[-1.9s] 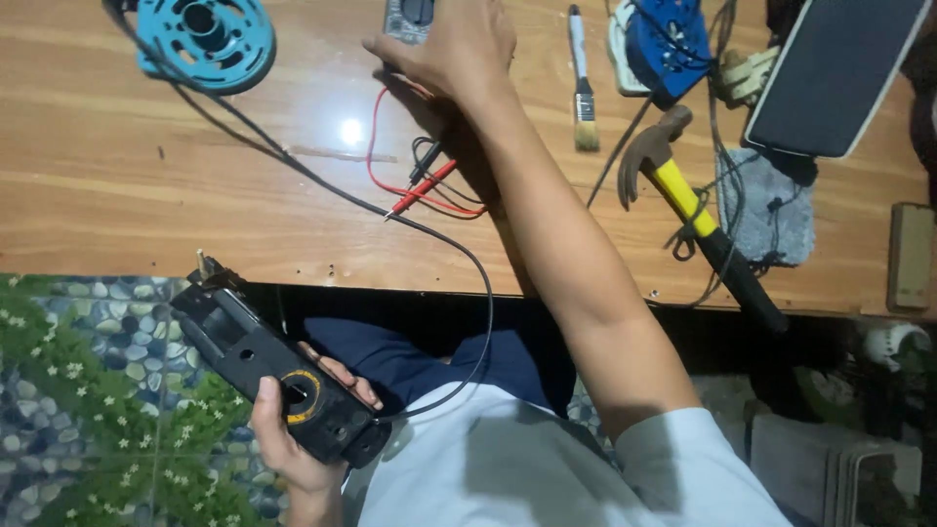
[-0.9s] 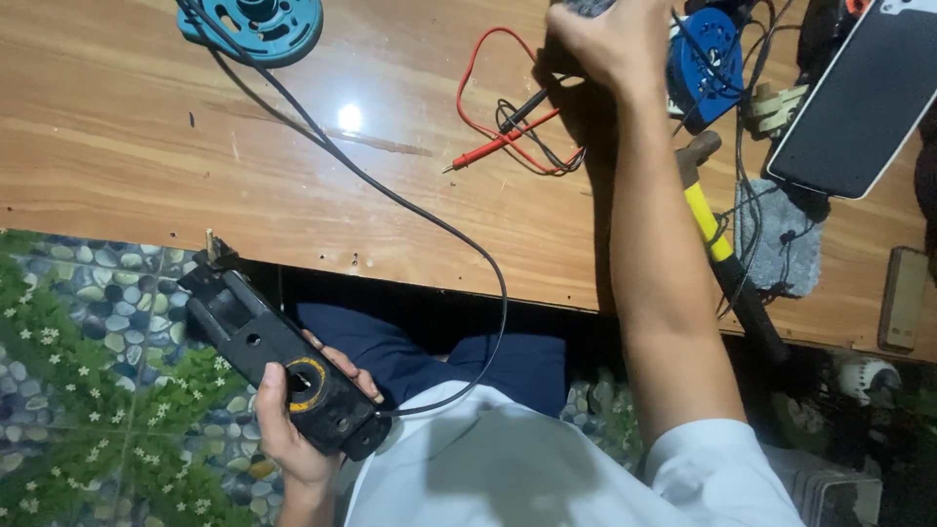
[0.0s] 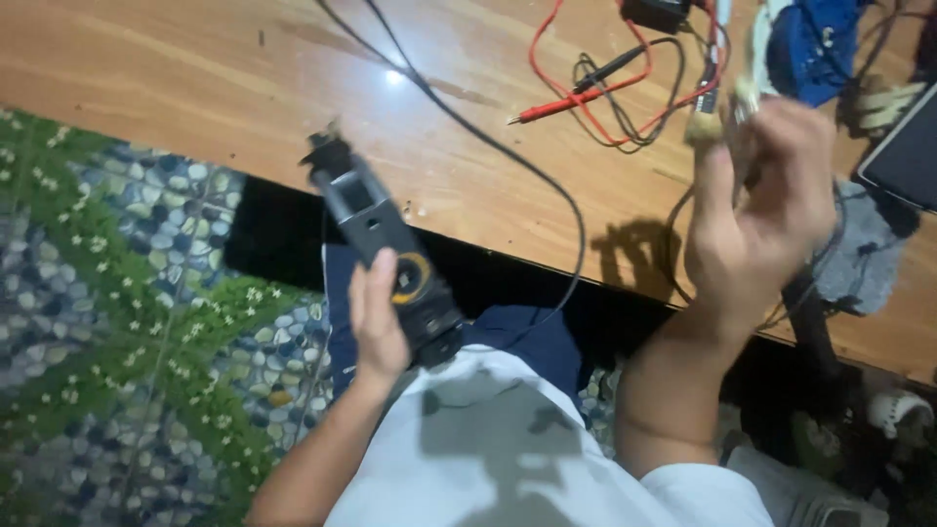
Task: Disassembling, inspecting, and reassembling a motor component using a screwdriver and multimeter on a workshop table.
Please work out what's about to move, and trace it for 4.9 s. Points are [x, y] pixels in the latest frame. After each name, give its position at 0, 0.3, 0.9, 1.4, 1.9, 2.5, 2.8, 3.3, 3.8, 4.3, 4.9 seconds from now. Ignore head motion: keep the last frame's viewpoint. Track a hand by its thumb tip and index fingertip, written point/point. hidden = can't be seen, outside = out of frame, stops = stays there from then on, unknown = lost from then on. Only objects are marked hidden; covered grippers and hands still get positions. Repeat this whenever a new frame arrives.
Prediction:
black fan motor housing with yellow ring: [389, 252] [422, 222] [432, 220] [429, 220] [431, 221] [432, 220] [431, 218] [431, 214] [425, 221] [427, 242] [434, 253]
clear-handled screwdriver: [750, 100] [657, 322] [545, 333] [520, 330] [492, 335] [478, 335] [472, 345] [543, 217] [459, 166] [546, 296] [563, 341]
left hand: [380, 267]/[403, 261] [420, 232]/[446, 229] [442, 229]/[456, 203] [436, 229]/[456, 206] [435, 230]/[455, 203] [436, 231]/[456, 205] [435, 228]/[455, 205] [436, 220]/[462, 199] [437, 232]/[466, 228] [433, 269]/[448, 263] [436, 277]/[447, 285]
right hand: [715, 147]/[739, 111] [625, 316]/[694, 292] [520, 335]/[581, 319] [500, 329]/[541, 319] [475, 325]/[494, 321] [487, 315]/[479, 307] [481, 331]/[456, 314] [516, 222]/[458, 224] [461, 200]/[408, 198] [555, 276]/[514, 223] [569, 321]/[541, 281]

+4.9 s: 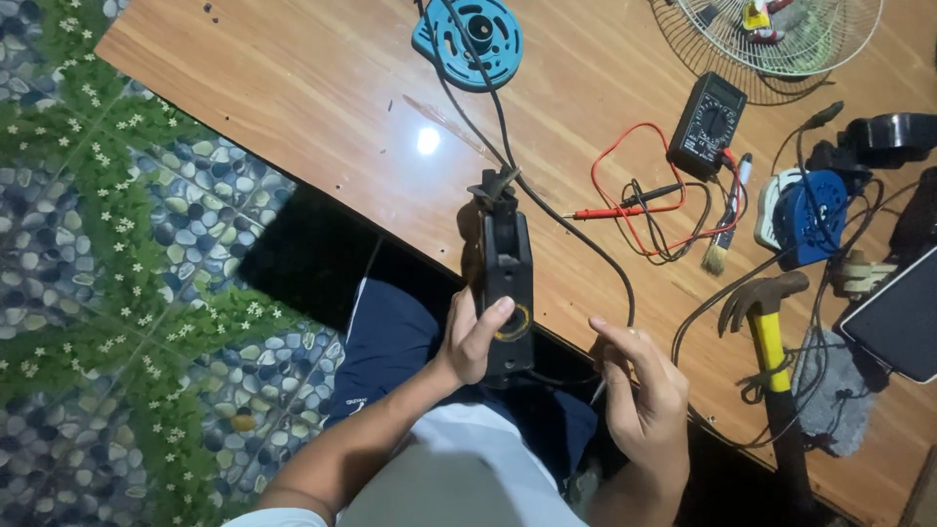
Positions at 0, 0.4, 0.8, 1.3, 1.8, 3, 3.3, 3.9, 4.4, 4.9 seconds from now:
black fan motor housing with yellow ring: [505, 281] [502, 277] [502, 281] [504, 277] [501, 266] [508, 261] [492, 287] [451, 344] [446, 323] [464, 319]
clear-handled screwdriver: [602, 381] [606, 384] [609, 381] [618, 374] [607, 399] [553, 377] [539, 385] [513, 400] [491, 413] [500, 412]
left hand: [505, 300]/[507, 312] [499, 292]/[503, 311] [503, 296]/[511, 305] [502, 290]/[509, 304] [498, 284]/[509, 294] [507, 279]/[518, 290] [493, 305]/[506, 303] [453, 368]/[465, 361] [449, 335]/[460, 337] [470, 349]/[475, 339]
right hand: [607, 366]/[593, 323] [614, 367]/[602, 327] [620, 371]/[621, 326] [619, 377]/[633, 338] [648, 430]/[674, 415] [548, 382]/[569, 371] [516, 410]/[527, 372] [496, 455]/[500, 435] [491, 457]/[485, 435] [486, 467]/[489, 450]

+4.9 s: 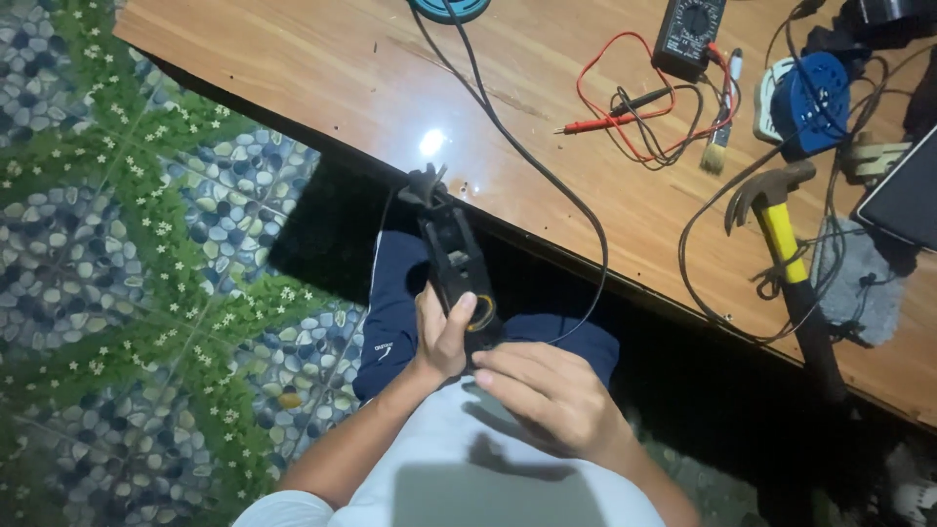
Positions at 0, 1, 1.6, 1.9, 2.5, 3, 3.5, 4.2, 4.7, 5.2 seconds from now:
black fan motor housing with yellow ring: [460, 272] [466, 261] [461, 254] [459, 254] [451, 248] [445, 250] [443, 248] [456, 247] [450, 248] [461, 239]
clear-handled screwdriver: [493, 344] [510, 340] [517, 329] hidden hidden hidden hidden hidden hidden [537, 316]
left hand: [466, 299]/[473, 292] [465, 265]/[478, 268] [459, 265]/[475, 269] [456, 263]/[473, 270] [449, 261]/[465, 270] [444, 261]/[460, 270] [451, 265]/[465, 250] [473, 282]/[466, 257] [448, 262]/[463, 269] [469, 252]/[480, 249]
right hand: [482, 393]/[481, 374] [493, 363]/[516, 352] [501, 362]/[509, 342] [498, 352]/[505, 329] [512, 350]/[493, 313] [497, 335]/[495, 319] [509, 324]/[505, 312] [507, 351]/[481, 331] [505, 342]/[484, 317] [537, 324]/[544, 295]

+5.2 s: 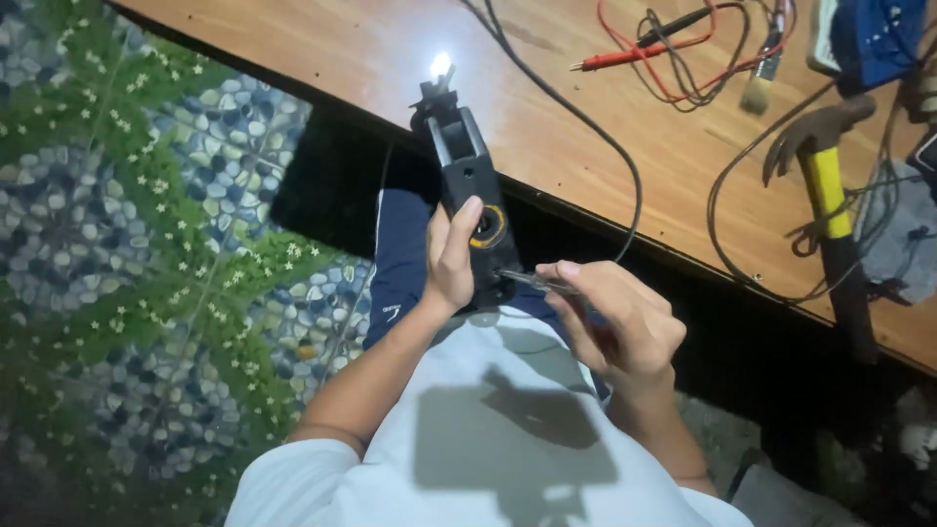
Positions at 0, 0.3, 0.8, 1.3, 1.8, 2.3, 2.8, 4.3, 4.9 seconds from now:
clear-handled screwdriver: [553, 285] [542, 290] [534, 290] [526, 290] [505, 288] [496, 285] [487, 281] [528, 300] [538, 305]
right hand: [553, 293]/[561, 263] [543, 296]/[547, 267] [541, 296]/[538, 272] [537, 292]/[529, 274] [521, 293]/[499, 281] [497, 291]/[479, 279] [488, 281]/[482, 259] [535, 306]/[537, 303] [548, 309]/[555, 312]

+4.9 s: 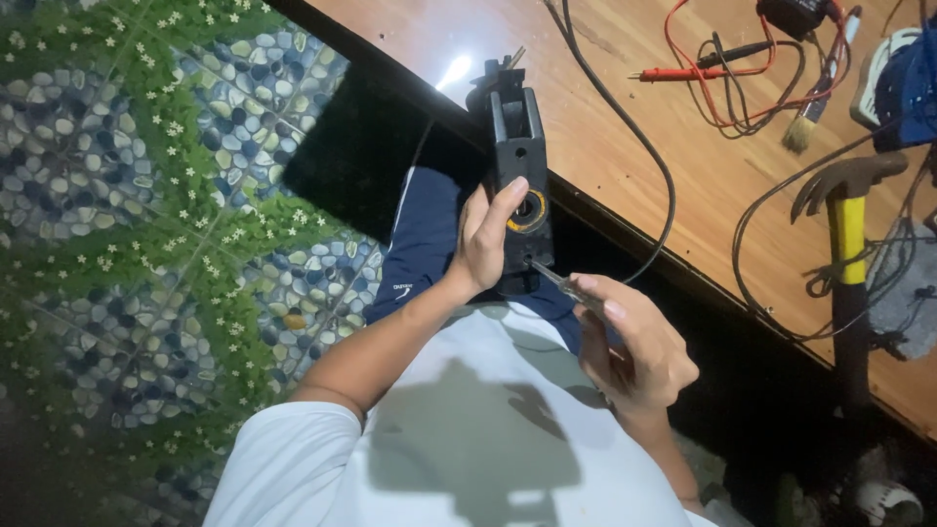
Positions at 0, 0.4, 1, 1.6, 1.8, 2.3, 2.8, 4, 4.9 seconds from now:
clear-handled screwdriver: [577, 294] [558, 287] [548, 277] [537, 265] [533, 262] hidden hidden hidden hidden
right hand: [581, 301]/[600, 300] [570, 300]/[570, 301] [537, 279]/[520, 268] [531, 278]/[513, 271] [543, 267]/[541, 271] [531, 273]/[514, 273] [532, 268]/[527, 260] [533, 270]/[525, 252] [529, 284]/[518, 269]

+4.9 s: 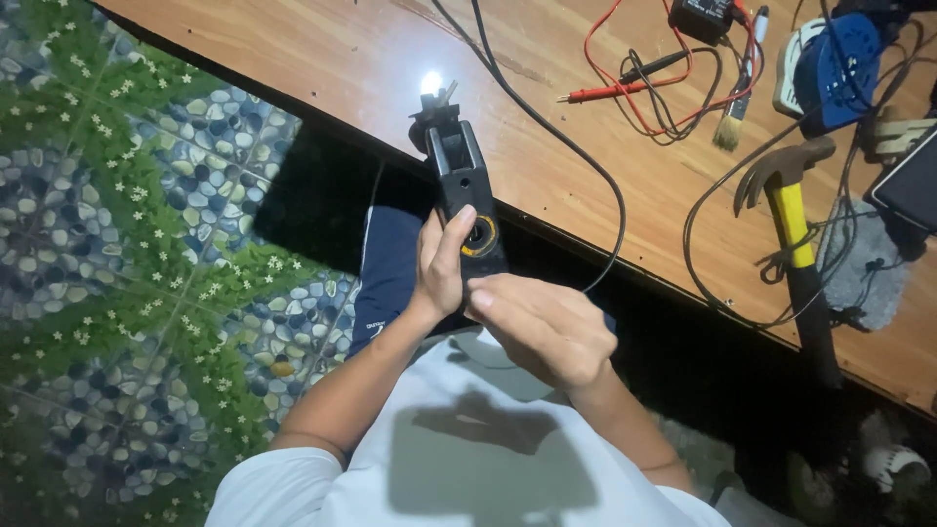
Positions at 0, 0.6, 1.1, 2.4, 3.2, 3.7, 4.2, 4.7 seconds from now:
clear-handled screwdriver: hidden hidden hidden hidden [529, 301] [540, 293] [532, 296] [503, 280]
left hand: [469, 211]/[483, 216] [468, 213]/[484, 225] [468, 213]/[482, 216] [461, 208]/[473, 213] [459, 202]/[473, 208] [457, 200]/[476, 190] stops
right hand: [487, 313]/[473, 300] [492, 307]/[487, 304] [474, 310]/[461, 300] [485, 297]/[463, 283] [499, 289]/[521, 292] [529, 294]/[557, 280] [516, 292]/[533, 280] [513, 279]/[510, 283]

